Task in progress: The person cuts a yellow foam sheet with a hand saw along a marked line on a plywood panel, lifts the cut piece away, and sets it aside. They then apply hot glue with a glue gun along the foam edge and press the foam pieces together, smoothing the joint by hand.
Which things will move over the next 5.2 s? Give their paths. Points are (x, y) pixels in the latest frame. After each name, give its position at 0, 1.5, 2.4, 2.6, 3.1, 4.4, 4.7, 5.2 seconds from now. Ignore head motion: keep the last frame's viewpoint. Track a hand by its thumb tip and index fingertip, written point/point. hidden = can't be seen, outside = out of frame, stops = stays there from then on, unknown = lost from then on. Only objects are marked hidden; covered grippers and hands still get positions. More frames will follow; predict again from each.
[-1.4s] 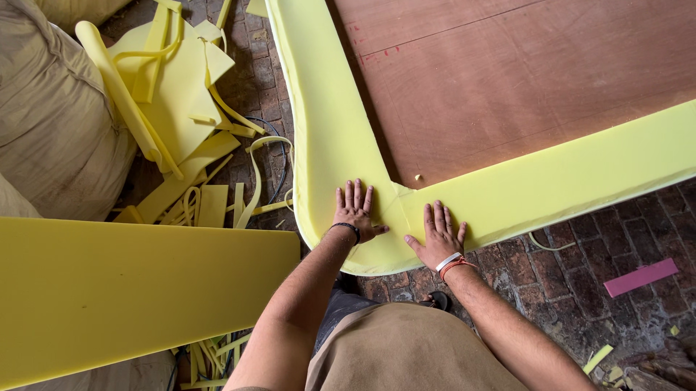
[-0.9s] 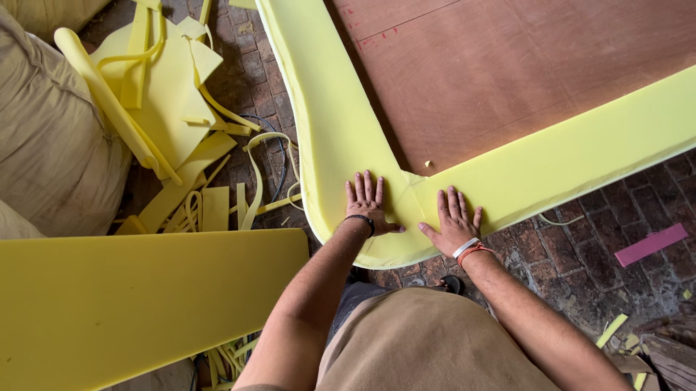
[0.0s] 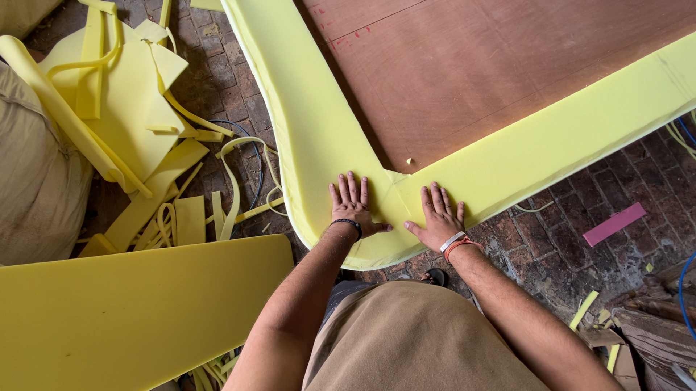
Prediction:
right hand: (405, 222)/(423, 182) (403, 228)/(405, 193) (392, 177)/(393, 168) (389, 207)/(393, 169) (442, 225)/(450, 205) outside outside outside

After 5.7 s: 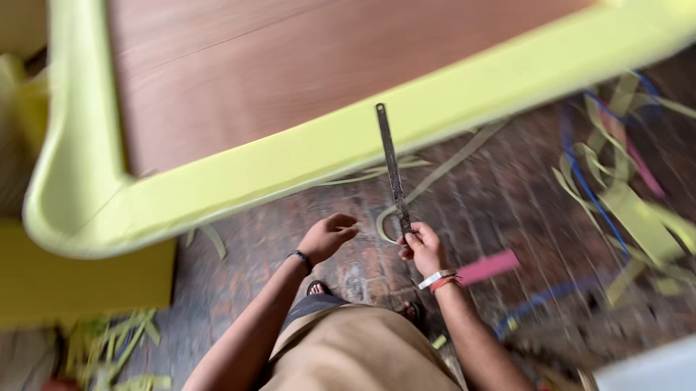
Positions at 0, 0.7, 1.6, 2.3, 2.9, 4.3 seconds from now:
long flat metal saw blade: (393, 172) (169, 189) (149, 180) (143, 181) (131, 178) (137, 184)
left hand: (354, 230)/(353, 222) (178, 236)/(179, 234) (164, 216)/(143, 205) stops
right hand: (406, 229)/(402, 227) (243, 198)/(236, 195) (214, 194)/(214, 186) (203, 202)/(203, 193) stops

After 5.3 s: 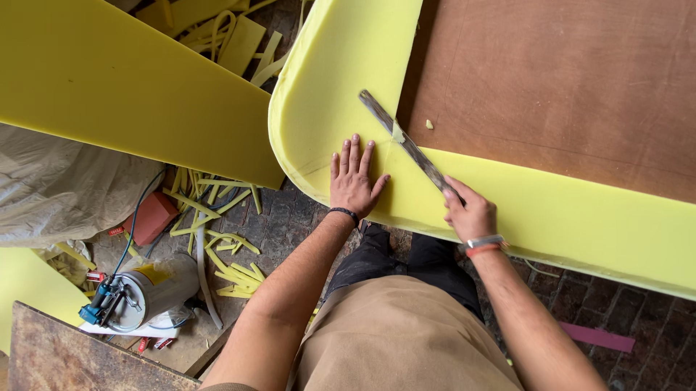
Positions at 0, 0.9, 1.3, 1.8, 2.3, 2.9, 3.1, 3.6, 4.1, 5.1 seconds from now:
long flat metal saw blade: (407, 143) (416, 157) (473, 144) (445, 149) (404, 138) (418, 158) (436, 165) (433, 127) (434, 124) (397, 107)
small thin yellow foam offcut: (398, 133) (444, 127) (465, 124) (432, 130) (388, 122) (354, 130) (354, 130) (357, 134) hidden hidden
left hand: (386, 176)/(368, 141) (390, 162)/(369, 138) (394, 155)/(379, 128) (397, 171)/(388, 135) (389, 174)/(372, 146) (391, 173)/(373, 145) (390, 172)/(373, 145) (359, 133)/(357, 133) (327, 179)/(328, 178) (325, 217)/(331, 207)
right hand: (444, 192)/(446, 176) (453, 209)/(454, 192) (500, 211)/(502, 194) (488, 204)/(486, 190) (450, 181)/(447, 166) (461, 206)/(459, 189) (484, 209)/(483, 191) (469, 180)/(467, 167) (476, 179)/(471, 166) (403, 133)/(401, 124)

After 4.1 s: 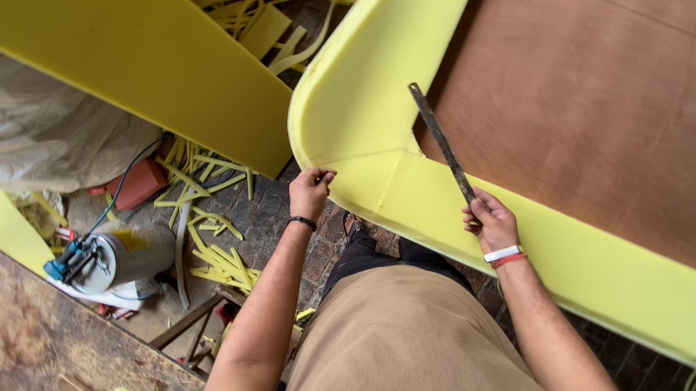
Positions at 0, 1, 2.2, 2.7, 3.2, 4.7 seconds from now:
long flat metal saw blade: (443, 143) (411, 120) (611, 288) outside outside outside
left hand: (332, 176)/(333, 175) (322, 213)/(329, 204) (461, 234)/(458, 238) (572, 331)/(588, 334) outside outside
right hand: (473, 201)/(470, 189) (413, 146)/(412, 137) (526, 320)/(533, 312) outside outside outside

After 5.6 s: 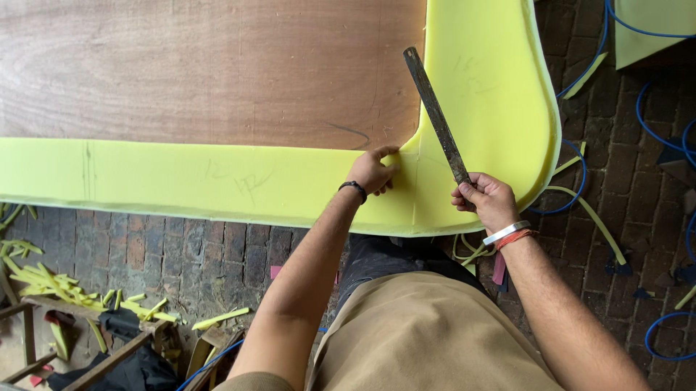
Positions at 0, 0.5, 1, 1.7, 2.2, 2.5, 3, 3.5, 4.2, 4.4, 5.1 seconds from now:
long flat metal saw blade: (437, 117) (431, 122) (432, 119) (435, 118) (451, 105) (473, 113) (450, 83) (416, 118) (435, 7) outside (434, 25)
left hand: (397, 170)/(396, 149) (414, 151)/(400, 148) (425, 151)/(398, 142) (424, 136)/(409, 138) (376, 146)/(372, 143) (378, 170)/(372, 172) (315, 151)/(344, 148) (288, 143)/(307, 144) (363, 109)/(372, 114) (370, 109)/(378, 116) (384, 107)/(391, 112)
right hand: (463, 185)/(459, 183) (460, 188)/(455, 185) (460, 187)/(454, 185) (460, 186)/(454, 182) (462, 179)/(457, 177) (460, 183)/(459, 178) (436, 162)/(435, 162) (410, 165)/(409, 157) (435, 69)/(445, 56) (434, 61)/(447, 37) (431, 91)/(443, 68)

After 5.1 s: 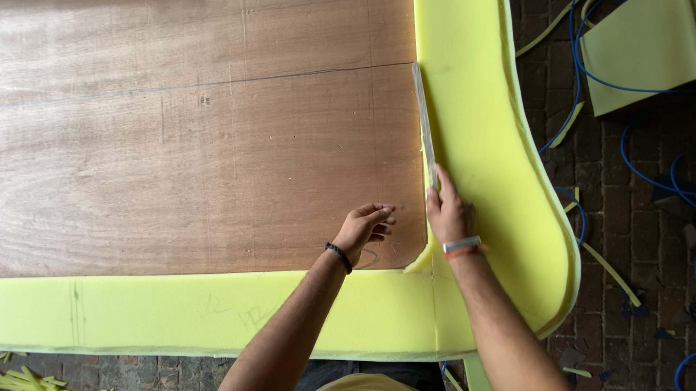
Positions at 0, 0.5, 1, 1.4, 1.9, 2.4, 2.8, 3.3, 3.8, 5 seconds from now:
long flat metal saw blade: (425, 127) (437, 153) (394, 158) (244, 233) (112, 309) outside outside outside outside outside
tiny yellow foam sliver: hidden (422, 144) (311, 223) (198, 324) outside outside outside outside outside hidden
left hand: (386, 209)/(392, 211) (425, 136)/(420, 138) (303, 224)/(311, 237) (200, 329)/(201, 330) outside outside outside outside outside outside
right hand: (431, 188)/(440, 166) (438, 221)/(452, 196) (429, 218)/(429, 211) (294, 282)/(298, 277) (173, 342)/(181, 335) (25, 335)/(34, 347) outside outside outside outside

